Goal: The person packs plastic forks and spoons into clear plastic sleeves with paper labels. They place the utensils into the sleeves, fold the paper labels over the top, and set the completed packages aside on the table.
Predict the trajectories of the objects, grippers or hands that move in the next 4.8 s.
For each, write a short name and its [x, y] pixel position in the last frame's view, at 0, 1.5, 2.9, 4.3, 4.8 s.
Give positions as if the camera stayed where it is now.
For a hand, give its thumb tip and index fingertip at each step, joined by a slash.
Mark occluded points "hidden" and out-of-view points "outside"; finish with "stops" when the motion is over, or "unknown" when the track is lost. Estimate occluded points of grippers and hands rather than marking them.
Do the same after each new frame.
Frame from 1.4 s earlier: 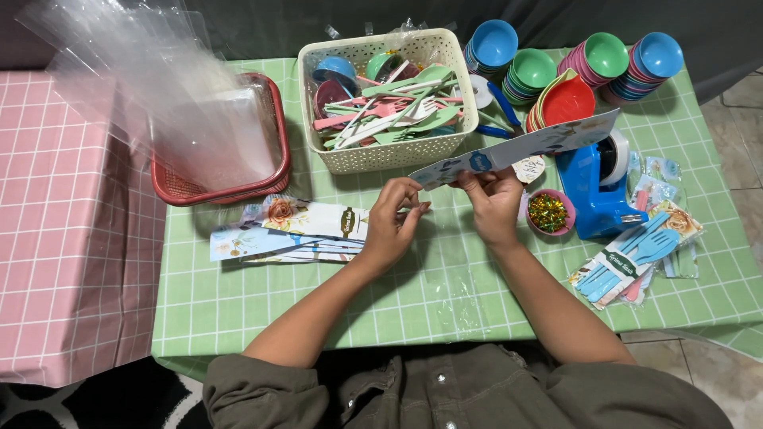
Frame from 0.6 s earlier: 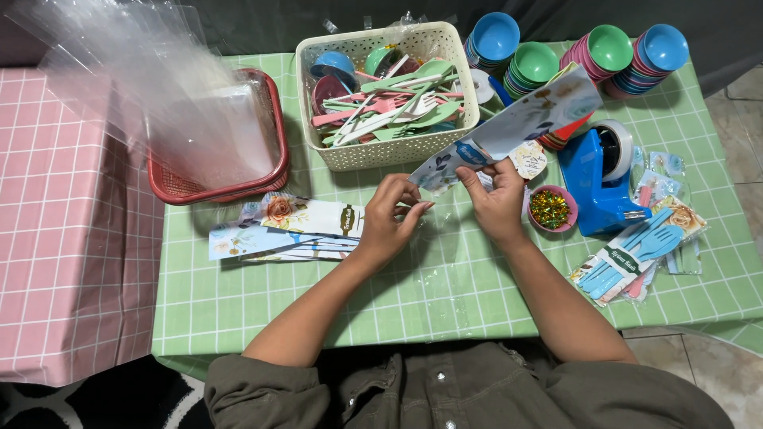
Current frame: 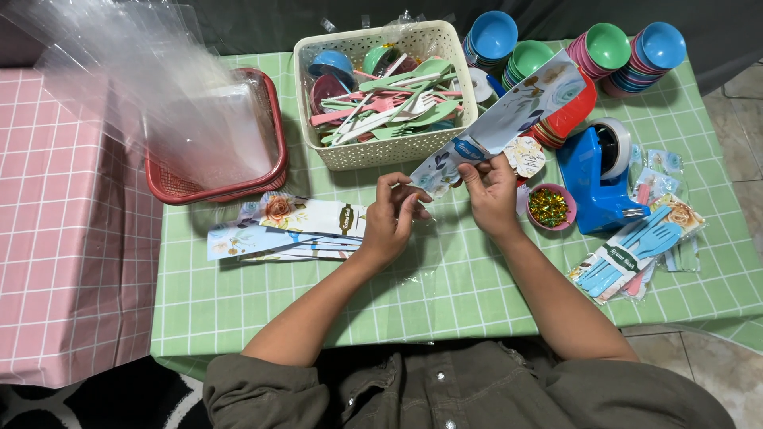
light blue floral paper label card: [498, 125] [434, 161] [421, 214] [422, 208] [426, 213]
green plastic spoon: [408, 76] [408, 76] [408, 76] [474, 84] [476, 130]
left hand: [413, 195]/[409, 184] [417, 193]/[409, 167] [415, 194]/[403, 162] [431, 211]/[415, 178] [435, 220]/[419, 174]
right hand: [466, 165]/[470, 156] [445, 173]/[434, 179] [441, 177]/[443, 180] [537, 41]/[527, 42] [529, 78]/[525, 71]

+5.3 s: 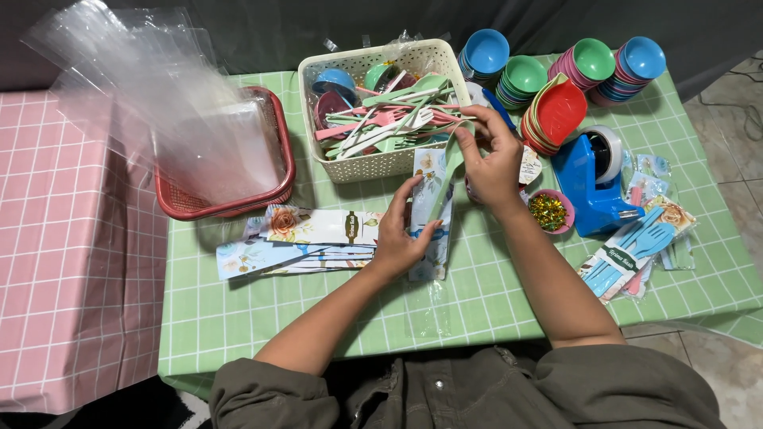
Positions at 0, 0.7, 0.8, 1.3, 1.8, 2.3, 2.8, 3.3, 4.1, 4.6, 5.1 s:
light blue floral paper label card: [432, 214] [447, 183] [449, 184] [445, 183] [436, 196] [437, 202] [436, 203] [435, 203] [438, 202] [440, 199] [435, 194]
clear plastic sleeve: [428, 265] [436, 235] [436, 235] [434, 234] [432, 246] [433, 252] [435, 252] [432, 252] [433, 251] [433, 248] [432, 245]
green plastic spoon: [447, 179] [463, 169] [462, 171] [455, 178] [449, 191] stops
green plastic fork: hidden hidden hidden hidden hidden hidden [396, 97] [418, 98] [497, 104] [450, 156] [438, 177]
left hand: [437, 221]/[418, 176] [431, 222]/[415, 171] [430, 223]/[415, 171] [427, 218]/[416, 172] [442, 231]/[433, 190] [445, 231]/[440, 215] [443, 232]/[439, 216] [441, 231]/[438, 213] [442, 231]/[437, 199] [444, 228]/[445, 201] [445, 230]/[436, 189]
right hand: [459, 125]/[464, 111] [486, 114]/[477, 103] [479, 119]/[471, 107] [465, 127]/[469, 121] [453, 135]/[457, 126] [479, 102]/[473, 98] [426, 107]/[428, 105] [436, 100]/[440, 83] [527, 65]/[524, 62] [454, 108]/[453, 96] [438, 124]/[430, 119]

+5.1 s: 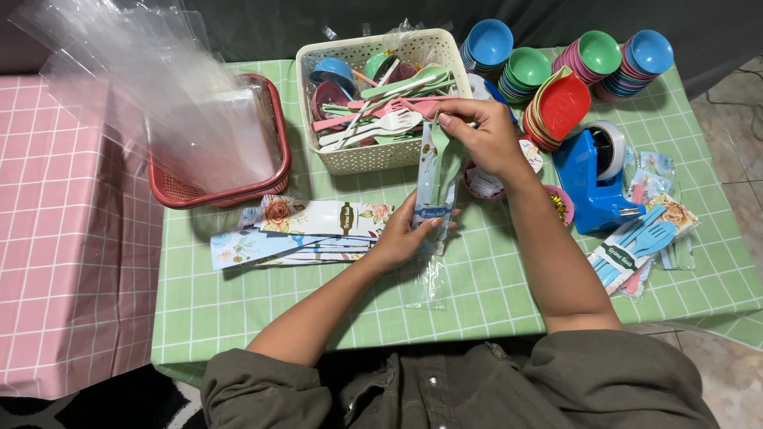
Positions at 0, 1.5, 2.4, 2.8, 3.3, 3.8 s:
light blue floral paper label card: [435, 188] [417, 182] [418, 185] [425, 182] stops
green plastic spoon: [445, 186] [425, 179] stops
green plastic fork: [438, 170] [421, 176] stops
green plastic chopsticks: [403, 87] [406, 80] [471, 51] [494, 44] [450, 57] [412, 118]
left hand: [444, 225]/[436, 183] [429, 209]/[421, 180] stops
right hand: [439, 115]/[431, 110] [428, 86]/[420, 81] [485, 71]/[460, 47] [493, 35]/[480, 46] [442, 56]/[441, 53] [406, 116]/[403, 42]

